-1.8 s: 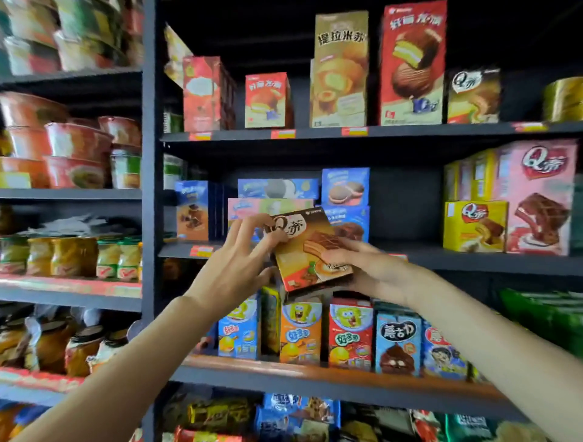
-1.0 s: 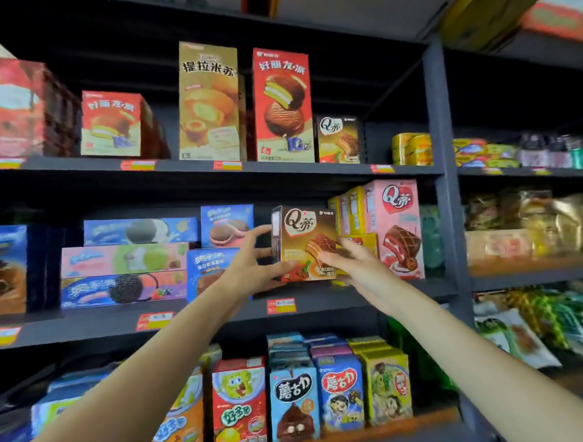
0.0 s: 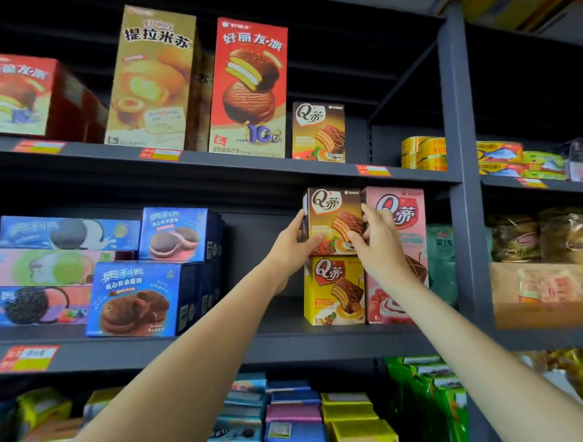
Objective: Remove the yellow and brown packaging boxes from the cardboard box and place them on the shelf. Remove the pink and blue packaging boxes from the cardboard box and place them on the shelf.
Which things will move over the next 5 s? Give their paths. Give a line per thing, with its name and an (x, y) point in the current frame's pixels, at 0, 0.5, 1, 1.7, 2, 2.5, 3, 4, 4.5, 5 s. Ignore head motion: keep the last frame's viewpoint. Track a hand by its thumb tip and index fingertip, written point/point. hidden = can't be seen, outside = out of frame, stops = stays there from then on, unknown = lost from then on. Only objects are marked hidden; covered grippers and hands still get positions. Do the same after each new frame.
left hand: (321, 233)/(312, 208) (333, 245)/(310, 219) (74, 317)/(83, 287) unknown
right hand: (349, 226)/(361, 197) (353, 238)/(363, 207) (118, 312)/(117, 276) unknown

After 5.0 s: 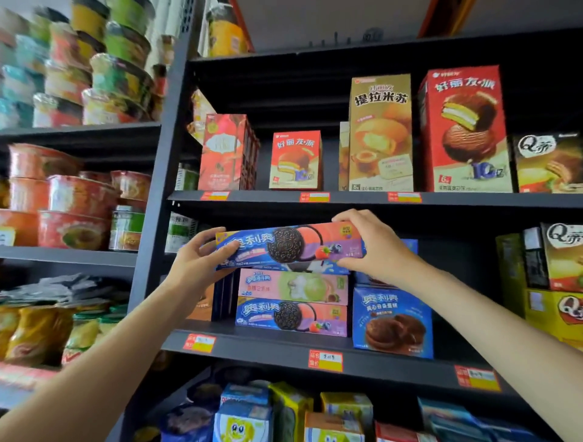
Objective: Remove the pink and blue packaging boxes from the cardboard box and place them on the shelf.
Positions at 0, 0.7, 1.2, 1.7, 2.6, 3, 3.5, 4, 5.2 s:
pink and blue Oreo box: (288, 244) (293, 258) stops
pink and blue Oreo box: hidden hidden hidden hidden hidden hidden outside outside (252, 268)
left hand: (234, 241)/(229, 231) (255, 274)/(239, 243) (239, 286)/(239, 260) outside unknown
right hand: (334, 259)/(330, 222) (326, 266)/(329, 248) (274, 265)/(269, 246) outside unknown

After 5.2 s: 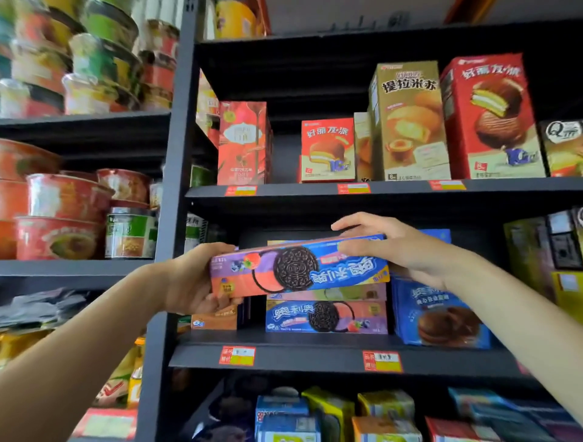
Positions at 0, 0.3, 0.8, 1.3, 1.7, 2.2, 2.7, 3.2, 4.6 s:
pink and blue Oreo box: (299, 267) (336, 273) (277, 228) (314, 228) (321, 226) (323, 225) (321, 226) (320, 228) hidden
left hand: (242, 251)/(251, 279) (276, 263)/(277, 261) (263, 213)/(268, 217) (258, 246)/(252, 214) (298, 275)/(305, 236) (288, 294)/(301, 242) (310, 264)/(297, 253) (322, 243)/(308, 234) outside
right hand: (340, 247)/(330, 235) (341, 211)/(347, 183) (306, 277)/(291, 214) (363, 236)/(333, 220) (366, 252)/(334, 219) (369, 238)/(333, 223) (357, 255)/(362, 251) (337, 240)/(338, 237) outside

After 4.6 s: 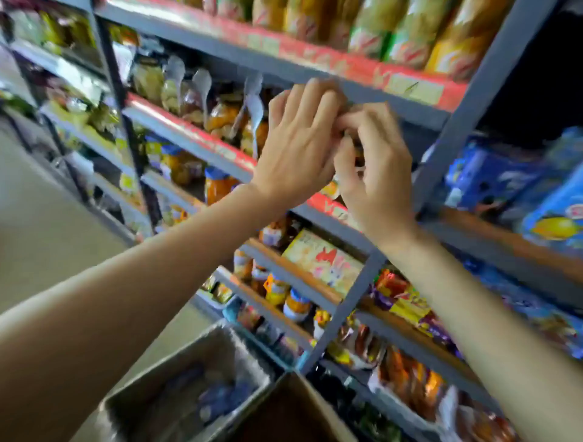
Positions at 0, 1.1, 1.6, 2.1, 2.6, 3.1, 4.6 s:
blue and brown Oreo box: hidden (217, 396) (215, 405) (221, 366) (289, 217) outside hidden
left hand: (346, 129)/(337, 114) (174, 413)/(172, 400) (179, 406)/(178, 393) (225, 361)/(222, 354) (291, 179)/(313, 183) outside unknown
right hand: (343, 134)/(332, 130) (193, 413)/(190, 404) (204, 416)/(197, 411) (206, 338)/(214, 324) (320, 113)/(316, 87) unknown

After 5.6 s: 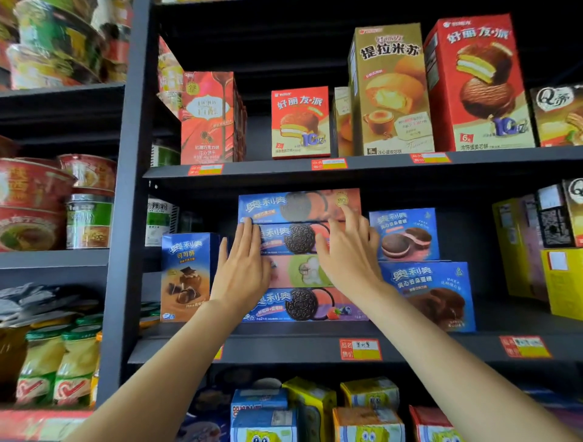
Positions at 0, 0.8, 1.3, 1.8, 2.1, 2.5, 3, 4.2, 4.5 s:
blue and brown Oreo box: hidden hidden hidden hidden hidden outside (188, 259) (296, 309) (294, 309)
left hand: (266, 254)/(255, 221) outside unknown
right hand: (319, 230)/(329, 215) outside unknown

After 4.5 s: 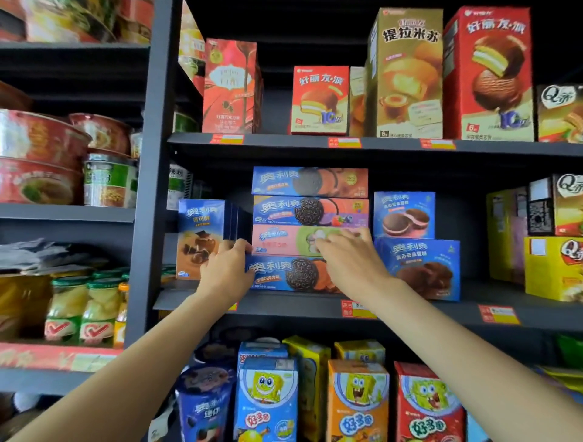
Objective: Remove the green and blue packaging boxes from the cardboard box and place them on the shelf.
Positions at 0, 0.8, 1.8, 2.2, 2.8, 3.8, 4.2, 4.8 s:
blue and brown Oreo box: (301, 274) hidden hidden hidden hidden (313, 275) stops
green and yellow Oreo box: hidden hidden hidden hidden outside (288, 171) (381, 187) (423, 210)
right hand: (338, 248)/(318, 247) outside unknown

